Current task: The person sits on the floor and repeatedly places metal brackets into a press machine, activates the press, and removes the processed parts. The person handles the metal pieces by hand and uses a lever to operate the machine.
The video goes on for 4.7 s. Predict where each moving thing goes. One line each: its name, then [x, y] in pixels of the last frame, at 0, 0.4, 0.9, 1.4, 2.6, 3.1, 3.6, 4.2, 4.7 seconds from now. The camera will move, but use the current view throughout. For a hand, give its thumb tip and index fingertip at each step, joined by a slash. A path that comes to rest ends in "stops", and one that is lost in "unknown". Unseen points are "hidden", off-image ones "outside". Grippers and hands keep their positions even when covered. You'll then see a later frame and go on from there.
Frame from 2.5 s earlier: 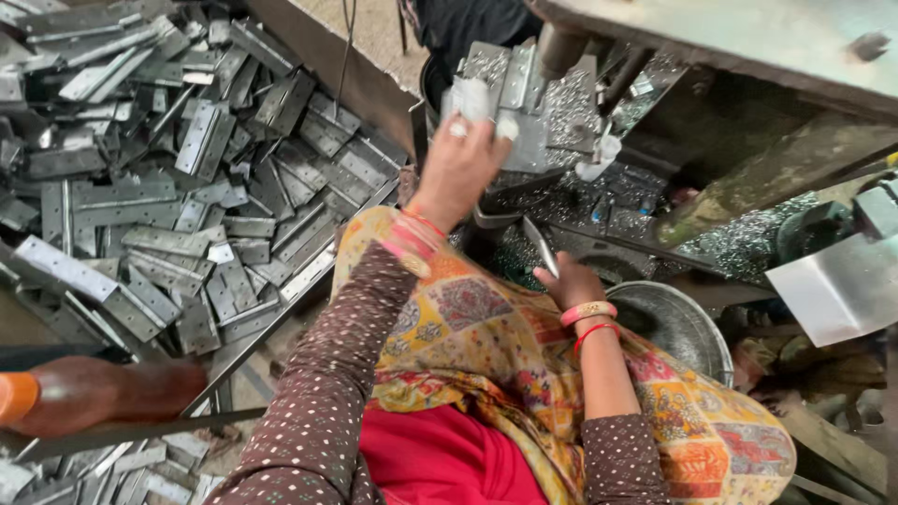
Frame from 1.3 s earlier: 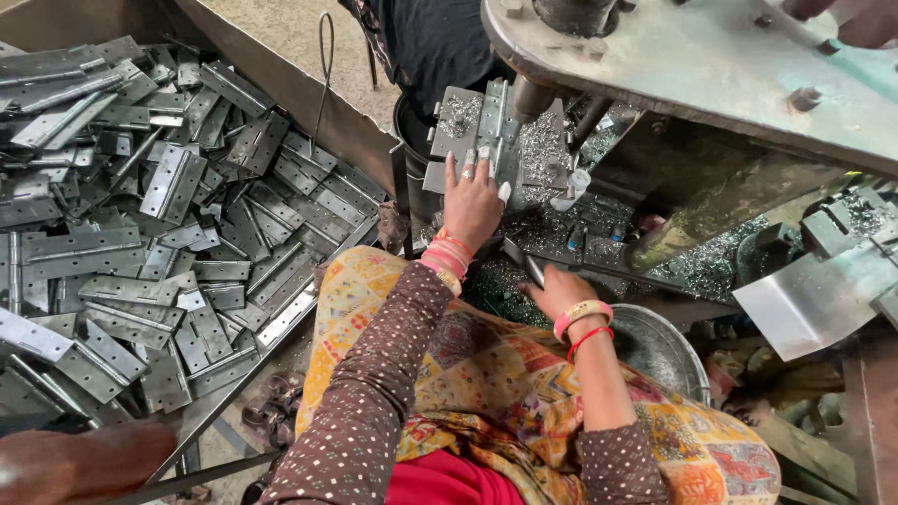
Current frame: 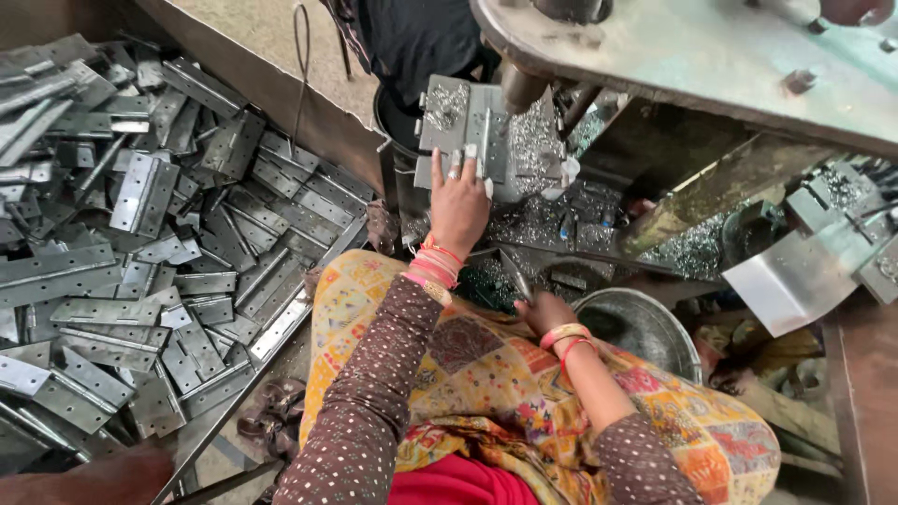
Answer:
steel hinge with holes: [487, 142] [485, 126] [484, 121] [481, 105] [504, 141] [466, 158] [490, 170] [491, 165] [496, 162]
left hand: [488, 184]/[476, 184] [491, 164]/[482, 164] [484, 159]/[476, 164] [479, 152]/[473, 148] [499, 183]/[485, 174] [447, 187]/[431, 164] [502, 200]/[484, 194] stops
right hand: [516, 299]/[531, 297] [519, 296]/[537, 297] [519, 294]/[542, 293] [512, 292]/[534, 296] [524, 273]/[535, 266] [522, 276]/[534, 269] [513, 296]/[532, 293] [524, 290]/[544, 290] [523, 304]/[535, 302]

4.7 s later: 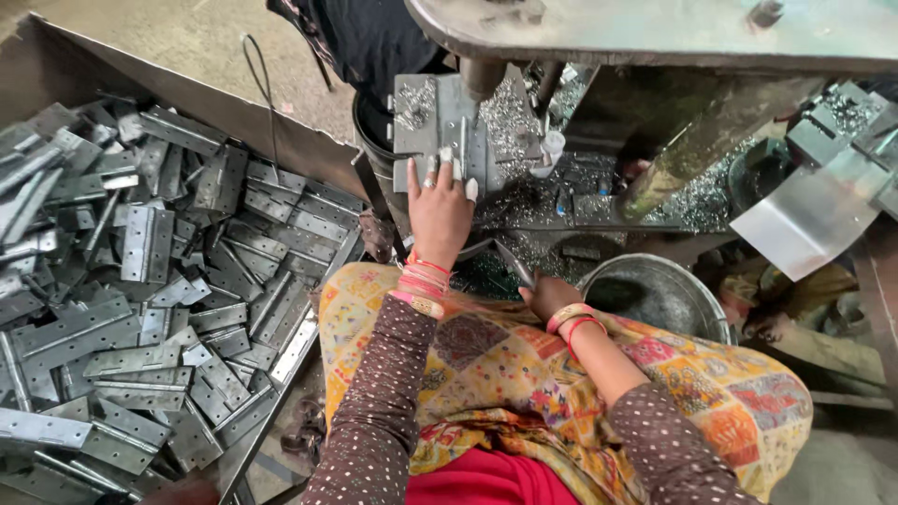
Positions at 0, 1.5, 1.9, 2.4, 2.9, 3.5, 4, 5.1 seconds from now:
bent metal lever handle: [504, 254] [501, 250] [504, 258] [501, 243] [505, 247] [483, 236] [489, 233] [505, 243]
steel hinge with holes: [463, 150] [456, 119] [453, 104] [452, 114] [447, 94] stops
steel hinge with holes: hidden hidden hidden hidden hidden [130, 398] [131, 392] [136, 326]
left hand: [469, 186]/[456, 186] [456, 173]/[452, 170] [450, 145]/[447, 150] [455, 155]/[445, 163] [446, 150]/[441, 151] [195, 397]/[158, 398] [169, 379]/[140, 388] [140, 330]/[143, 319]
right hand: [520, 287]/[533, 283] [518, 285]/[536, 278] [522, 286]/[540, 286] [521, 276]/[542, 270] [521, 283]/[539, 273] [507, 271]/[531, 270] [510, 269]/[534, 268] [519, 276]/[540, 268]

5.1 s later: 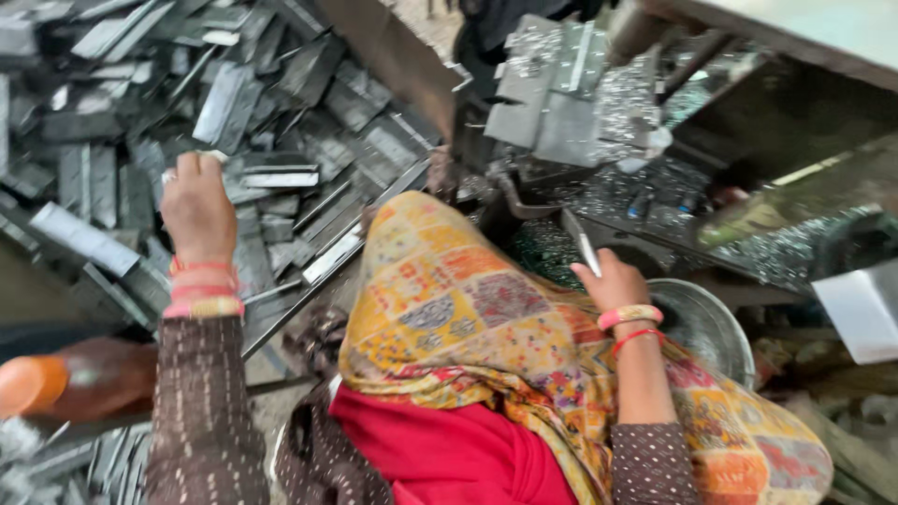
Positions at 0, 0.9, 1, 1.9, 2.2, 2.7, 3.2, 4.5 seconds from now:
bent metal lever handle: [572, 227] [558, 227] [556, 230] [561, 237] [565, 227] [557, 243] [560, 236] [568, 216]
steel hinge with holes: [210, 175] [572, 113] [575, 110] [569, 89] [572, 93] [575, 86] [577, 54] [550, 106]
left hand: [211, 181]/[217, 173] [560, 164]/[550, 159] [562, 164]/[552, 154] [559, 141]/[552, 130] [566, 138]/[551, 144] [566, 140]/[557, 144] [565, 95]/[555, 100] [552, 137]/[553, 126]
right hand: [575, 265]/[598, 264] [561, 269]/[585, 272] [562, 269]/[582, 274] [563, 281]/[581, 283] [572, 268]/[593, 274] [563, 286]/[581, 289] [565, 275]/[585, 277] [586, 232]/[609, 223]

